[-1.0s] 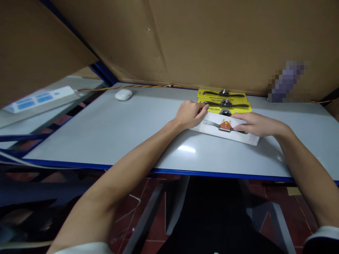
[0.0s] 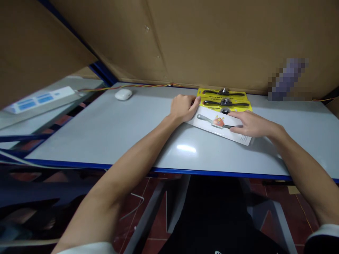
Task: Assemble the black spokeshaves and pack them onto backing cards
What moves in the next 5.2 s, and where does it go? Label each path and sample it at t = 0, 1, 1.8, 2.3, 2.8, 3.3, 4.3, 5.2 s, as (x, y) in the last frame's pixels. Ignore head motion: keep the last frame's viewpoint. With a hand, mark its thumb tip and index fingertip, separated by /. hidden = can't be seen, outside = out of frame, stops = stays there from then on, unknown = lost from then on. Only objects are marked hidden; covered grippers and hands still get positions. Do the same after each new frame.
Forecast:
yellow and white backing card: (218, 124) (212, 122) (169, 108) (174, 108) (148, 109) stops
black spokeshave: hidden hidden (228, 124) (229, 118) (227, 117) (220, 134) stops
clear plastic blister cover: (221, 126) (219, 127) (229, 127) (229, 122) (225, 120) (221, 125) (283, 112) (287, 118)
left hand: (200, 98)/(194, 109) (191, 92)/(189, 103) (144, 86)/(146, 92) (168, 82)/(166, 92) (172, 96)/(172, 101) (182, 95)/(176, 99) (189, 98)/(181, 104) (203, 109)/(203, 111)
right hand: (228, 130)/(224, 123) (223, 127)/(222, 124) (232, 128)/(230, 124) (238, 124)/(236, 118) (237, 121)/(237, 115) (228, 136)/(227, 123) (264, 105)/(271, 106) (217, 136)/(220, 130)

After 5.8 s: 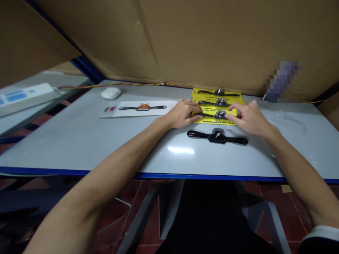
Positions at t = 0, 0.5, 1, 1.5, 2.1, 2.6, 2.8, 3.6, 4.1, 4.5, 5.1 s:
yellow and white backing card: (218, 116) (219, 115) (221, 111) (221, 111) (215, 107) (177, 89) (168, 91) (156, 98) (145, 104) (145, 104) (142, 104)
black spokeshave: (220, 116) (223, 117) hidden hidden hidden (225, 107) (225, 109) (225, 111) (222, 115) (220, 125) (220, 125)
clear plastic blister cover: (219, 116) (221, 115) (222, 112) (222, 112) (221, 109) (223, 109) (223, 112) (222, 112) (221, 113) (220, 116) (218, 121)
left hand: (202, 117)/(203, 116) (205, 110)/(200, 117) (198, 95)/(201, 98) (203, 109)/(199, 99) (194, 97)/(181, 98) (149, 71)/(147, 77) (125, 75)/(131, 78) unknown
right hand: (224, 115)/(226, 113) (228, 122)/(227, 110) (237, 112)/(237, 112) (232, 111)/(239, 110) (231, 115)/(239, 112) (233, 116)/(237, 115) (232, 117)/(234, 112) (232, 117)/(232, 112) (231, 118)/(233, 116) (227, 126)/(231, 118) (227, 125)/(222, 114)

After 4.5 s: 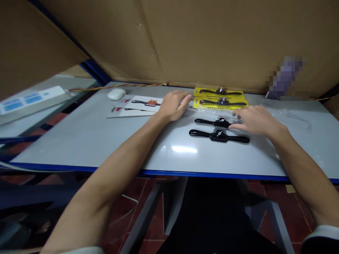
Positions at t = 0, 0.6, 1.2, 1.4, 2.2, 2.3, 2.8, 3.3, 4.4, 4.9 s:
yellow and white backing card: (148, 104) (146, 104) (142, 101) (143, 106) stops
clear plastic blister cover: (221, 114) (219, 120) (224, 102) (255, 90) (284, 116) stops
right hand: (230, 125)/(233, 117) (229, 124)/(225, 113) (240, 117)/(230, 104) (262, 104)/(258, 92) (250, 105)/(252, 98) (240, 106)/(239, 104) (227, 122)/(229, 128) (239, 107)/(234, 104) (233, 111)/(233, 106) (239, 109)/(235, 105)

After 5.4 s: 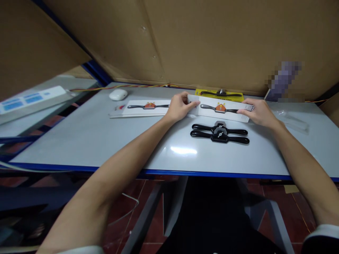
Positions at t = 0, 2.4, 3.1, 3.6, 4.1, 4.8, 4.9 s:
yellow and white backing card: (218, 108) hidden (155, 102) (151, 100) (148, 106) stops
black spokeshave: hidden (226, 105) (222, 104) (223, 110) (225, 117) stops
clear plastic blister cover: (221, 110) (225, 105) (220, 107) (220, 110) (222, 110) (271, 107) (270, 106)
right hand: (236, 110)/(238, 107) (240, 108)/(240, 110) (241, 106)/(238, 108) (246, 113)/(239, 112) (236, 118)/(232, 112) (273, 116)/(277, 107) (269, 116)/(278, 111)

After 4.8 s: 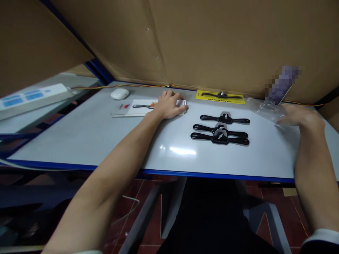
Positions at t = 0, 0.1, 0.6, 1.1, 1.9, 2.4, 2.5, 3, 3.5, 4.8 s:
yellow and white backing card: (149, 107) (148, 107) (148, 108) (148, 107) (158, 108) stops
yellow and white backing card: (220, 97) (220, 97) (220, 97) (220, 97) (220, 97) (220, 97) (220, 97) (220, 97) (220, 97) (219, 105)
black spokeshave: (222, 95) (222, 95) (222, 95) (222, 95) (222, 95) (222, 95) (222, 95) (222, 95) (222, 95) (223, 103)
clear plastic blister cover: (270, 110) (269, 109) (281, 117) (277, 117) (285, 122) stops
clear plastic blister cover: (221, 95) (221, 95) (221, 95) (221, 95) (221, 95) (221, 95) (221, 95) (221, 95) (221, 95) (221, 103)
left hand: (186, 106)/(182, 99) (186, 106)/(182, 100) (174, 94)/(171, 95) (171, 96)/(167, 99) (178, 98)/(177, 98) (186, 103)/(185, 100) (186, 103)/(184, 100) (185, 102)/(185, 101) (185, 103)/(185, 101) (190, 107)/(191, 105)
right hand: (273, 118)/(277, 110) (268, 118)/(277, 114) (285, 123)/(284, 110) (276, 119)/(281, 102) (239, 112)/(238, 114) (238, 111)/(242, 115) (235, 114)/(235, 115) (227, 124)/(222, 119) (237, 110)/(231, 104) (219, 110)/(216, 103)

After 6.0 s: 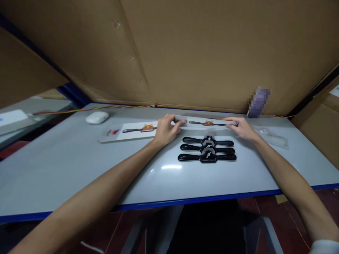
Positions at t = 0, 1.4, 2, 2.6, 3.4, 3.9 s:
yellow and white backing card: (206, 123) (198, 123) (163, 112) (145, 115) (148, 123) (143, 126)
black spokeshave: hidden hidden (214, 120) (214, 122) (208, 132) (208, 134)
clear plastic blister cover: (208, 126) (205, 125) (213, 122) (212, 123) (210, 129) (230, 105)
left hand: (183, 120)/(177, 126) (175, 109)/(170, 116) (126, 97)/(128, 100) (106, 98)/(103, 93) (172, 121)/(173, 119) (170, 116)/(168, 114)
right hand: (226, 125)/(221, 121) (226, 127)/(225, 125) (229, 123)/(229, 122) (232, 123)/(228, 120) (226, 135)/(222, 130) (242, 116)/(242, 112)

